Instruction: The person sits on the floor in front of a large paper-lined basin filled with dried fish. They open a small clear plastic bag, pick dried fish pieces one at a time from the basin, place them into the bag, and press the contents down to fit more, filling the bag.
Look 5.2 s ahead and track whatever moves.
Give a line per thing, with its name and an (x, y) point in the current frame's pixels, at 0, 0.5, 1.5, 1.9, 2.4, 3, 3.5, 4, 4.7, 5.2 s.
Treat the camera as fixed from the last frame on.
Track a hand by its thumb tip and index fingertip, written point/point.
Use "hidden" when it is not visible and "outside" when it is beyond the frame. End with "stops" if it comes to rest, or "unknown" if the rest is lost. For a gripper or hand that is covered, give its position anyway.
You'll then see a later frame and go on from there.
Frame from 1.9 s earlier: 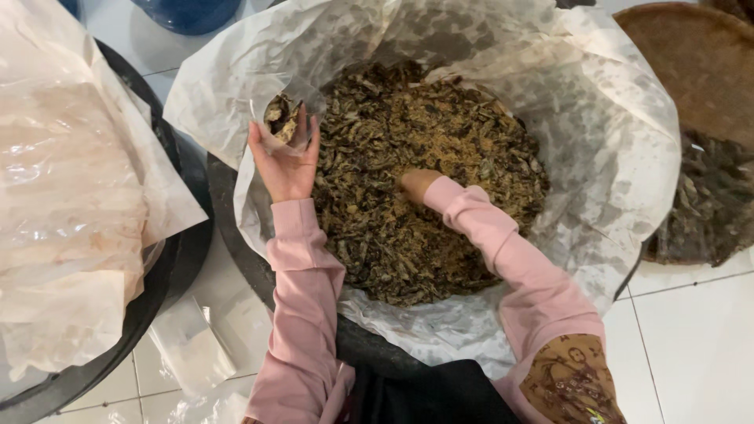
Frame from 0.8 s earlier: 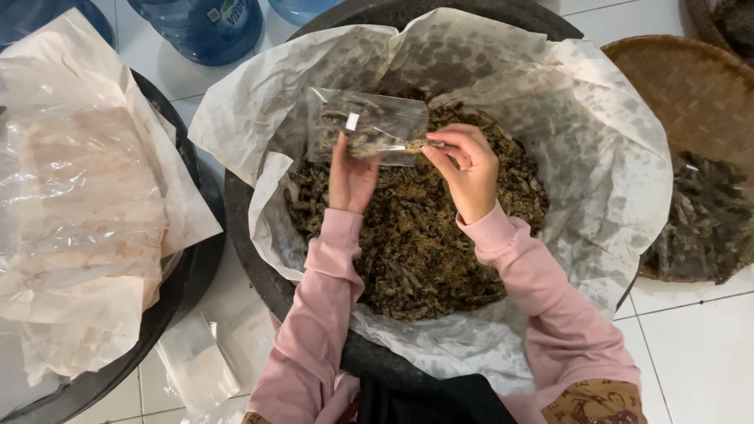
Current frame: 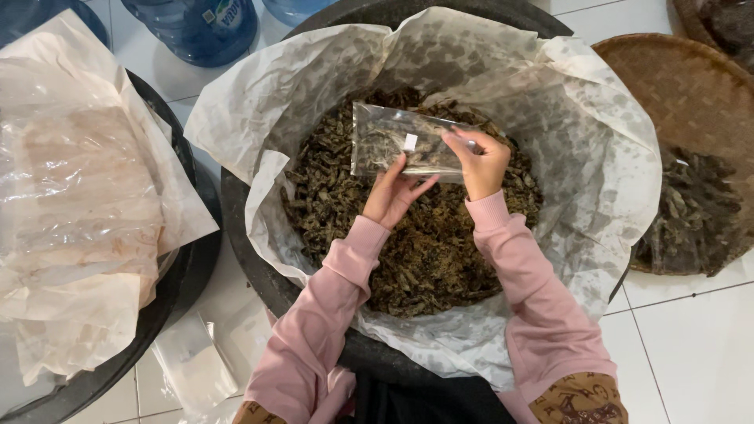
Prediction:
clear plastic bag of dried fish with white label: (409, 144) (385, 130) (418, 145) (414, 142) (384, 128) (400, 133) (400, 132) (400, 137) (441, 174) (740, 116)
dried fish piece: hidden hidden hidden (314, 192) (483, 134) (438, 139) (419, 146) (415, 162) hidden hidden
left hand: (400, 159)/(411, 151) (360, 139)/(377, 136) (387, 153)/(411, 149) (389, 154)/(407, 153) (365, 140)/(379, 136) (375, 141)/(392, 135) (380, 141)/(396, 135) (384, 144)/(398, 139) (420, 184)/(442, 180) (452, 225)/(461, 223)
right hand: (448, 137)/(454, 129) (456, 132)/(445, 117) (327, 188)/(311, 178) (313, 190)/(312, 182) (489, 149)/(488, 139) (436, 144)/(443, 132) (418, 155)/(421, 138) (412, 165)/(409, 155) (479, 174)/(467, 173) outside

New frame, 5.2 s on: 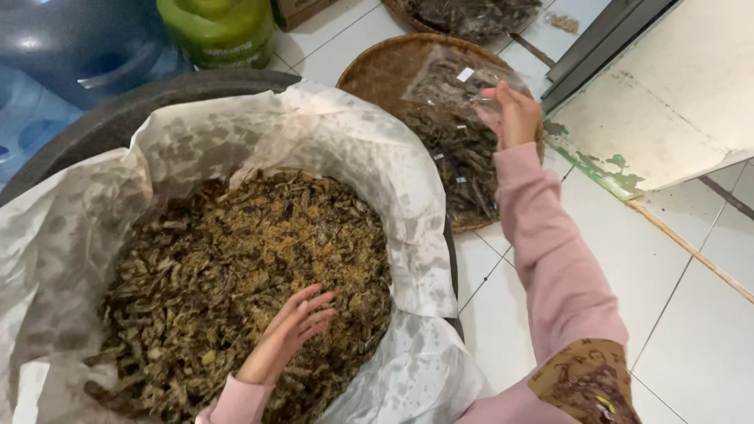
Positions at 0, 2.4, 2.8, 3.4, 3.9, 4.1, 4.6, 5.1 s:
small clear plastic bag with white label: hidden hidden hidden hidden (255, 242) (269, 232) (254, 278) (262, 297)
right hand: (502, 81)/(488, 90) (274, 336)/(273, 331) (278, 336)/(277, 330) (261, 319)/(253, 314) (310, 277)/(288, 249) (281, 265)/(270, 261) (271, 298)/(264, 277) (274, 272)/(264, 265)

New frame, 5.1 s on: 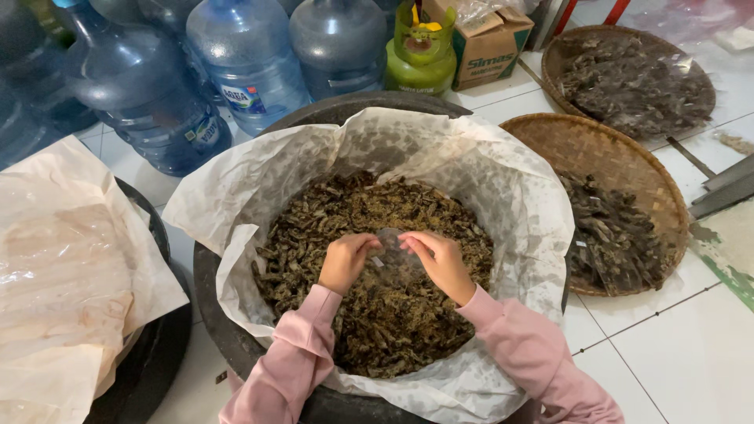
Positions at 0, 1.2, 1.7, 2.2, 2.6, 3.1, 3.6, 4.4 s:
small clear plastic bag with white label: (390, 259) (390, 264) (395, 270) (390, 272) (391, 273) (383, 257) (379, 269) (367, 248)
left hand: (377, 243)/(376, 239) (379, 250)/(382, 242) (395, 262)/(380, 256) (382, 250)/(382, 250) (372, 249)/(380, 241) (364, 241)/(370, 235) (403, 278)/(402, 262) (356, 241)/(346, 214)
right hand: (408, 242)/(402, 235) (406, 244)/(402, 235) (410, 240)/(410, 230) (405, 242)/(406, 232) (405, 245)/(405, 230) (411, 248)/(409, 243) (404, 283)/(396, 277) (378, 285)/(359, 257)

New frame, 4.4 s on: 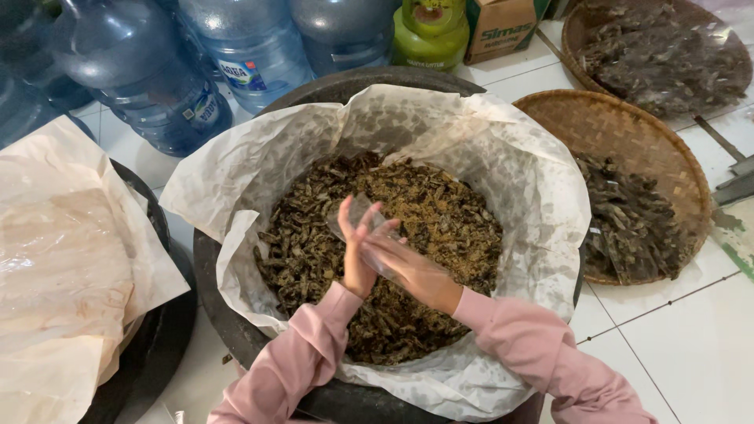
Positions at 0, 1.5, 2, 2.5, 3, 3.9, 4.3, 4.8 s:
small clear plastic bag with white label: (371, 236) (330, 209) (331, 208) (334, 204) (349, 204) (362, 216) (343, 198) (344, 196)
dried fish piece: hidden hidden hidden (371, 226) (386, 216) hidden hidden hidden
left hand: (359, 228)/(349, 198) (291, 186)/(308, 179) (299, 184)/(310, 173) (303, 186)/(316, 182) (313, 187)/(317, 185) (343, 197)/(347, 200) (306, 193)/(324, 195) (308, 193)/(326, 198)
right hand: (382, 273)/(363, 245) (415, 207)/(409, 206) (352, 237)/(340, 218) (366, 226)/(366, 222) (396, 227)/(398, 217) (392, 214)/(395, 209) (394, 242)/(392, 234) (388, 280)/(384, 273)

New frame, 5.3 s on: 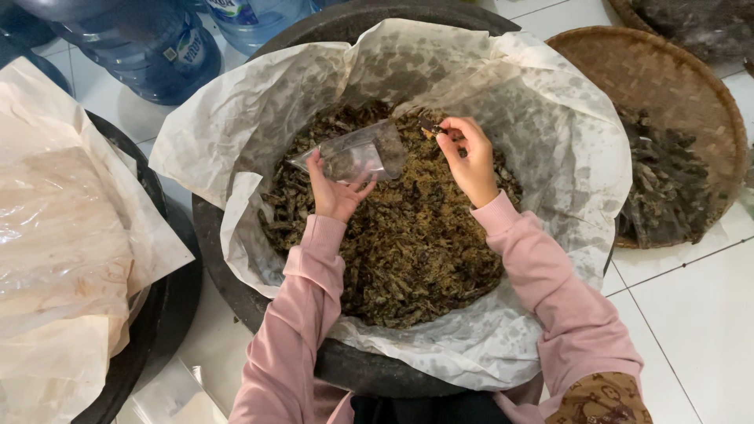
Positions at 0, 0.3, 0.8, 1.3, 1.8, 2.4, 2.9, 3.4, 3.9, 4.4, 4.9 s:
small clear plastic bag with white label: (356, 154) (355, 157) (394, 179) (389, 178) (308, 140) (322, 160) (413, 204) (454, 154) (299, 110) (300, 133) (290, 161)
large black paper-lined basin of dried fish: (394, 204) (394, 204) (394, 204) (394, 204) (394, 204) (399, 203) (391, 195) (392, 188) (394, 194) (398, 207) (398, 208)
dried fish piece: (432, 126) (398, 156) (376, 183) hidden hidden hidden hidden hidden hidden hidden hidden
left hand: (316, 151)/(323, 159) (319, 150)/(325, 153) (360, 154)/(359, 139) (360, 156)/(361, 144) (257, 144)/(270, 134) (274, 170)/(282, 165) (370, 208)/(360, 208) (395, 162)/(390, 160) (256, 120)/(269, 110) (266, 145)/(286, 135) (249, 170)/(273, 149)
right hand: (437, 139)/(441, 129) (410, 168)/(412, 157) (392, 193)/(390, 186) (402, 192)/(381, 175) (526, 243)/(588, 215) (563, 253)/(614, 224) (565, 185)/(597, 146) (548, 153)/(575, 111) (413, 394)/(398, 345) (446, 413)/(429, 373) (391, 216)/(385, 211)

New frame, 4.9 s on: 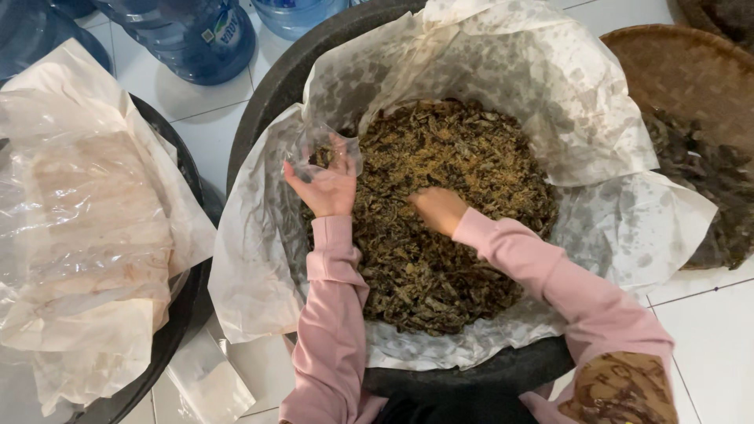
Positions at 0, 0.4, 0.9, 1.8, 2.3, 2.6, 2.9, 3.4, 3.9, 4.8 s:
small clear plastic bag with white label: (323, 153) (323, 155) (328, 152) (377, 156) (360, 151) (363, 151) (359, 149) (363, 149) (403, 167) (367, 148)
dried fish piece: hidden hidden (380, 194) (374, 169) hidden hidden hidden hidden hidden hidden
dried fish piece: hidden hidden hidden hidden hidden hidden (389, 247) (420, 166) hidden hidden
left hand: (282, 161)/(307, 140) (282, 159)/(304, 140) (287, 153)/(313, 132) (329, 143)/(344, 124) (302, 146)/(320, 129) (305, 148)/(322, 130) (302, 148)/(320, 132) (307, 146)/(323, 130) (361, 144)/(362, 129) (315, 147)/(329, 139)
right hand: (418, 213)/(411, 207) (372, 197)/(361, 190) (379, 203)/(384, 199) (412, 186)/(400, 176) (405, 255)/(391, 234) (396, 249)/(389, 238) (389, 250)/(392, 244) (428, 182)/(431, 175) (432, 185)/(440, 169) (386, 293)/(387, 275)

